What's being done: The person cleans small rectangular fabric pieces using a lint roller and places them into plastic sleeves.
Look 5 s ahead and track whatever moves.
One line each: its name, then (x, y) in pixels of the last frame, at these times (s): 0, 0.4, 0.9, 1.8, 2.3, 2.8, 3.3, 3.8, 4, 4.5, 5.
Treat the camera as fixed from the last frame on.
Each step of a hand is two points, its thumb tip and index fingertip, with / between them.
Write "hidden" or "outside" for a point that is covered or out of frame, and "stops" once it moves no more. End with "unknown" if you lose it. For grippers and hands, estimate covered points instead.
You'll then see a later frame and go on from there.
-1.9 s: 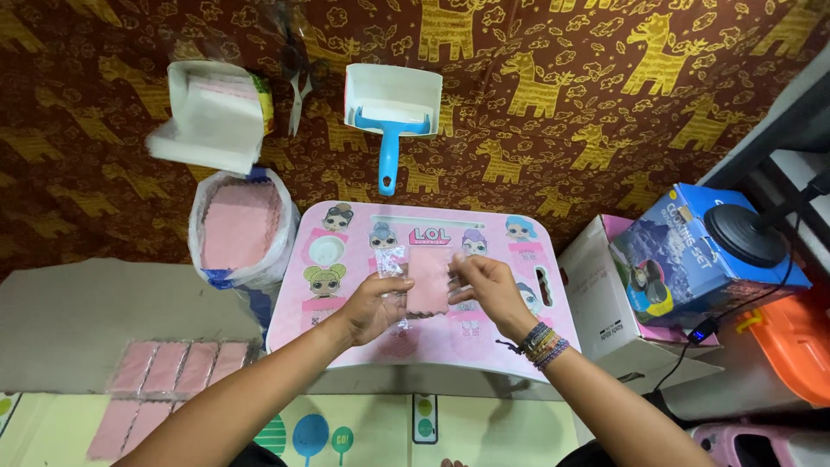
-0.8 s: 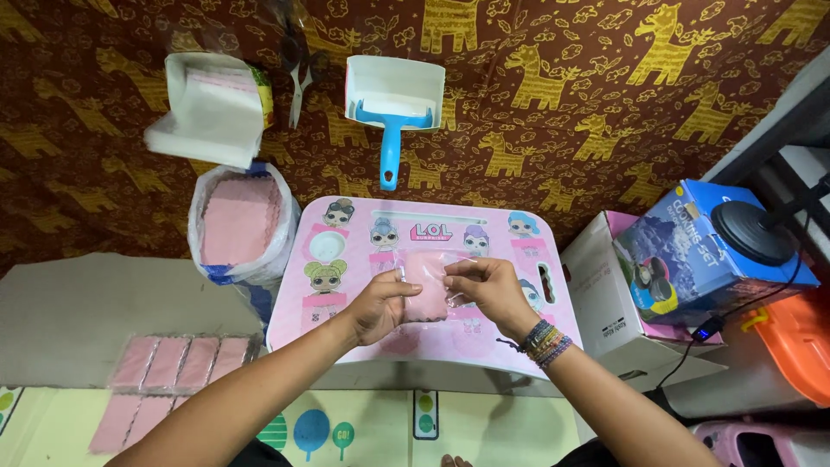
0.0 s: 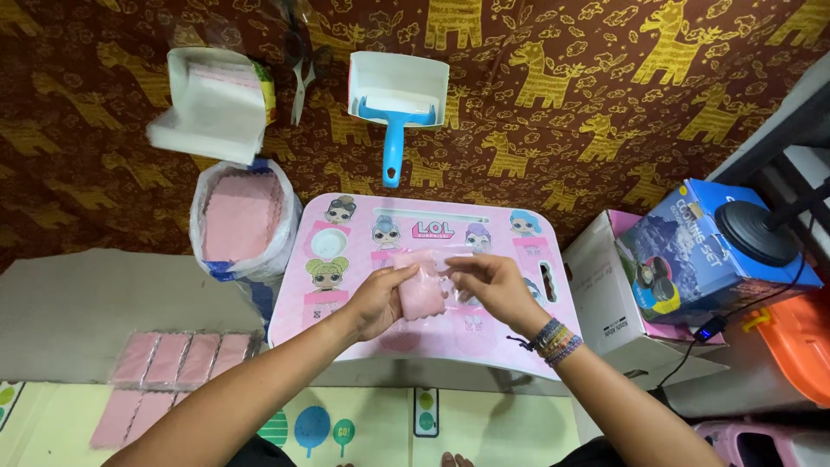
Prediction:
pink cloth in clear plastic sleeve: (420, 287) (411, 272) (432, 285) (433, 289) stops
left hand: (413, 266)/(433, 269) (397, 252)/(418, 245) (404, 271)/(411, 252) (408, 270)/(420, 268) (413, 271)/(425, 272) (410, 271)/(421, 270) (410, 278)/(418, 272) (401, 272)/(414, 267) stops
right hand: (455, 283)/(445, 267) (454, 285)/(448, 273) (462, 281)/(454, 276) (467, 277)/(457, 272) (456, 286)/(445, 276) (467, 279)/(452, 271) (467, 281)/(452, 272) (473, 281)/(456, 272) (476, 279)/(459, 273) (481, 285)/(460, 278) (482, 285)/(463, 285)

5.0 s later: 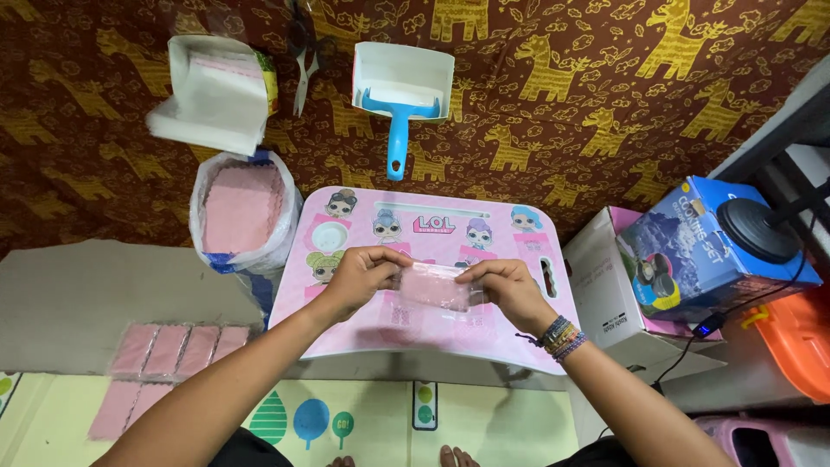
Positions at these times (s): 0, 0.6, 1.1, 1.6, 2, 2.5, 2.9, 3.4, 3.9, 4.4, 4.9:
pink cloth in clear plastic sleeve: (434, 285) (436, 279) (436, 270) (445, 276) (439, 272) (436, 272) (316, 256) (187, 415) (233, 415) (232, 411) (217, 402)
left hand: (396, 267)/(410, 264) (410, 280)/(410, 252) (408, 280)/(409, 262) (407, 289)/(430, 278) (410, 270)/(406, 249) (404, 267)/(404, 260) (285, 268)/(285, 257) (167, 451)/(168, 445) (219, 442)/(218, 440) (219, 435)/(209, 443) (252, 418)/(226, 407)
right hand: (482, 279)/(463, 278) (462, 288)/(463, 282) (466, 292)/(457, 280) (473, 266)/(468, 265) (471, 269)/(475, 266) (463, 271)/(467, 266) (446, 315)/(440, 298) (331, 337)/(325, 307) (318, 326)/(315, 298) stops

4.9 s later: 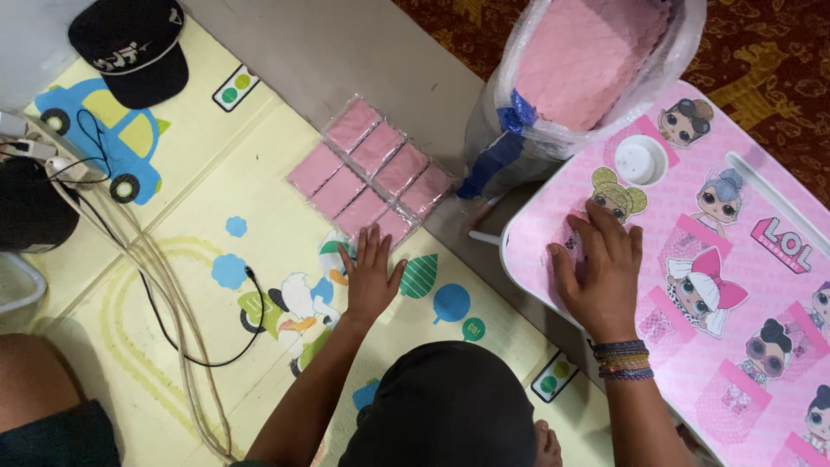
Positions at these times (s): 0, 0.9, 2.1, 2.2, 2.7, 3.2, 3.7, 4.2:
pink and grey fabric piece: (590, 60) (590, 60) (586, 45) (588, 45) (596, 54) (638, 337) (661, 326) (683, 308)
left hand: (403, 261)/(387, 235) (524, 122)/(528, 110) (538, 95)/(541, 87) (536, 112)/(555, 93) (584, 127)/(585, 115) (713, 367)/(782, 374) (633, 298)/(644, 250) (571, 367)/(636, 341)
right hand: (553, 250)/(572, 219) (551, 250)/(571, 222) (548, 248)/(567, 220) (549, 248)/(568, 220) (553, 243)/(573, 216) (625, 341)/(633, 302) (750, 365)/(772, 344) (712, 391)/(732, 363)

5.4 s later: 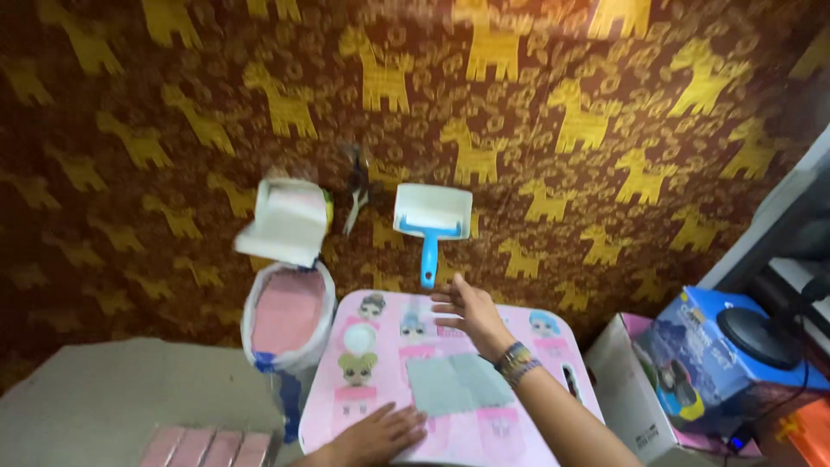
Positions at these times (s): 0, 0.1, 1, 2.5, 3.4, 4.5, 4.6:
blue lint roller: (431, 237) (431, 237) (464, 391) (462, 406) (468, 408) (494, 404) (497, 398)
left hand: (397, 447)/(421, 431) (400, 450)/(422, 433) (395, 453)/(406, 432) outside/(413, 425) outside/(415, 427) stops
right hand: (459, 277)/(440, 290) (454, 256)/(430, 273) (477, 423)/(477, 391) (475, 426)/(477, 403) (482, 434)/(484, 408) (509, 424)/(510, 401) (510, 420)/(511, 398)

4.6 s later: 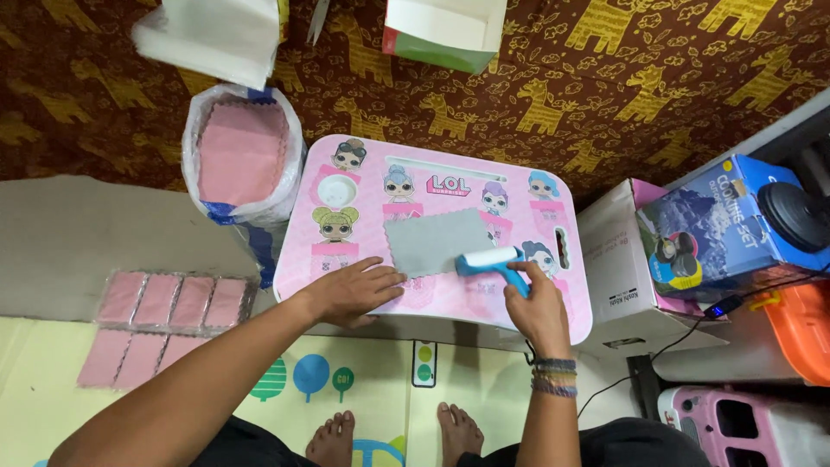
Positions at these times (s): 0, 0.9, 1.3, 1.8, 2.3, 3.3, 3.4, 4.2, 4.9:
blue lint roller: (497, 267) (487, 243) (496, 277) (452, 228) (461, 252) (425, 220) (425, 218) (430, 279) (396, 236)
left hand: (369, 320)/(399, 291) (368, 321)/(399, 289) (366, 323)/(397, 290) (365, 325)/(396, 289) (368, 322)/(396, 290) (374, 314)/(371, 291) (375, 311)/(370, 290) (357, 261)/(342, 265) (342, 256)/(329, 261)
right hand: (508, 289)/(511, 267) (496, 269)/(500, 245) (511, 294)/(513, 274) (462, 246)/(465, 226) (470, 279)/(473, 255) (434, 242)/(438, 219) (432, 241)/(437, 218) (440, 301)/(444, 277) (405, 260)/(409, 236)

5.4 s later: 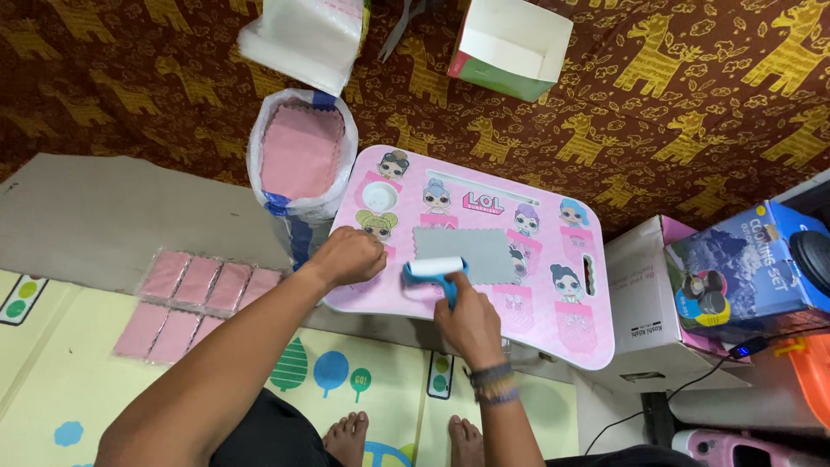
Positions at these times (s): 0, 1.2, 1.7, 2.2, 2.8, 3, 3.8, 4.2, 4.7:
blue lint roller: (438, 276) (438, 278) (426, 232) (437, 279) (474, 276) (467, 250) (461, 235) (514, 222) (566, 42)
left hand: (382, 256)/(368, 260) (384, 257)/(368, 262) (386, 258)/(372, 260) (385, 258)/(370, 262) (400, 322)/(413, 294) (401, 321)/(408, 296) (402, 324)/(404, 300) (404, 320)/(399, 297) (405, 308)/(400, 295)
right hand: (444, 300)/(450, 277) (447, 290)/(449, 274) (435, 251)/(437, 231) (443, 307)/(448, 282) (483, 297)/(487, 276) (472, 272)/(478, 251) (465, 250)/(458, 247) (542, 220)/(521, 223) (554, 106)/(541, 86)

